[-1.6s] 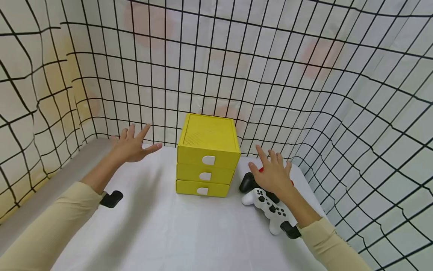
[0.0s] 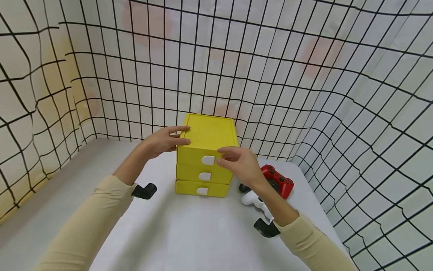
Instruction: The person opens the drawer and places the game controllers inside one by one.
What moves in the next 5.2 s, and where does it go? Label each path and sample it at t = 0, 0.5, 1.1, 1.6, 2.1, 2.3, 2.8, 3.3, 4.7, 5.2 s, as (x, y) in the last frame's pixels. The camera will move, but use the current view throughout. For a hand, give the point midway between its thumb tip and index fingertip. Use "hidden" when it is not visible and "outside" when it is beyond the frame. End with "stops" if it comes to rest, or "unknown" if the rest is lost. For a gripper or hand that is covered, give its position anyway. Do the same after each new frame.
yellow drawer with white handle: (206, 159) (206, 159) (206, 159) (206, 159) (206, 160) (205, 161) (206, 167) (206, 173) (206, 187) (207, 187)
right hand: (220, 156) (217, 158) (215, 159) (216, 159) (215, 159) (215, 160) (215, 165) (216, 173) (219, 189) (233, 166)

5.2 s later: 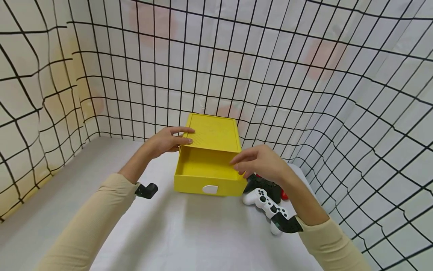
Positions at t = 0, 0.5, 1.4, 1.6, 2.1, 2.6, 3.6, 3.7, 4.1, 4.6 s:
white game controller: (269, 206) (269, 206) (269, 206) (269, 206) (269, 206) (267, 204) (268, 202) (268, 201) (269, 195) (272, 181)
right hand: (236, 166) (255, 162) (275, 191) (275, 197) (274, 204) (272, 206) (275, 205) (275, 204) (277, 199) (280, 186)

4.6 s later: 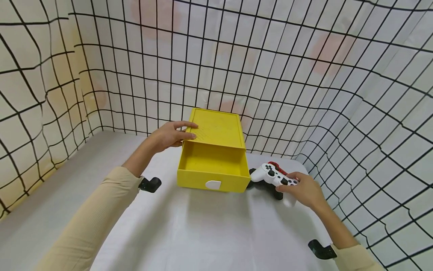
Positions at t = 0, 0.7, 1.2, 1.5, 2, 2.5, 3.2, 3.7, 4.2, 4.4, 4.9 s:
white game controller: (276, 178) (283, 154) (279, 143) (265, 140) (241, 138) (228, 144) (219, 150) (216, 154) (215, 157) stops
right hand: (284, 183) (291, 158) (286, 147) (274, 144) (251, 142) (238, 146) (228, 151) (224, 155) (224, 157) stops

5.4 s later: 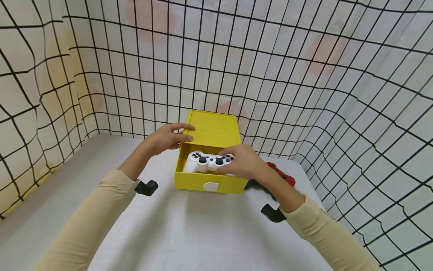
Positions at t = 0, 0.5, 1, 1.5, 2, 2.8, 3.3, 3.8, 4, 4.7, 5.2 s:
yellow drawer with white handle: (210, 184) (210, 184) (210, 184) (210, 184) (210, 184) (210, 183) (210, 174) (210, 161) (210, 159) (210, 155) (210, 155)
right hand: (219, 164) (220, 166) (220, 164) (223, 161) (230, 158) (236, 163) (235, 159) (235, 153) (235, 152) (235, 150) (237, 149)

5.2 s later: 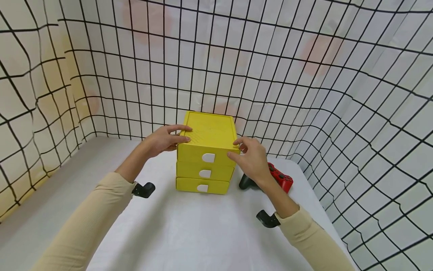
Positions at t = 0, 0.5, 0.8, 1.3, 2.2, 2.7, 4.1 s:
yellow drawer with white handle: (204, 172) (204, 172) (204, 172) (204, 173) (203, 176) (203, 189) (204, 201)
right hand: (234, 149) (218, 167) (214, 172) (211, 174) (212, 177) (213, 193) (246, 168)

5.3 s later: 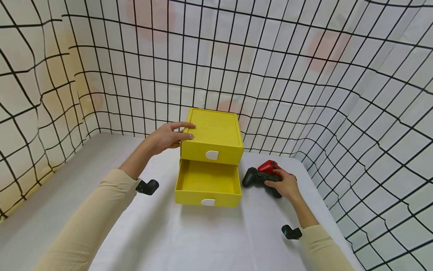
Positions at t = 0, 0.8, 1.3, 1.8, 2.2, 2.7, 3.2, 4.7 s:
black game controller: (262, 179) (262, 180) (263, 180) (270, 167) (269, 162) (252, 169) (232, 169) (208, 176)
right hand: (272, 175) (270, 180) (270, 180) (279, 168) (279, 163) (260, 169) (241, 170) (217, 176)

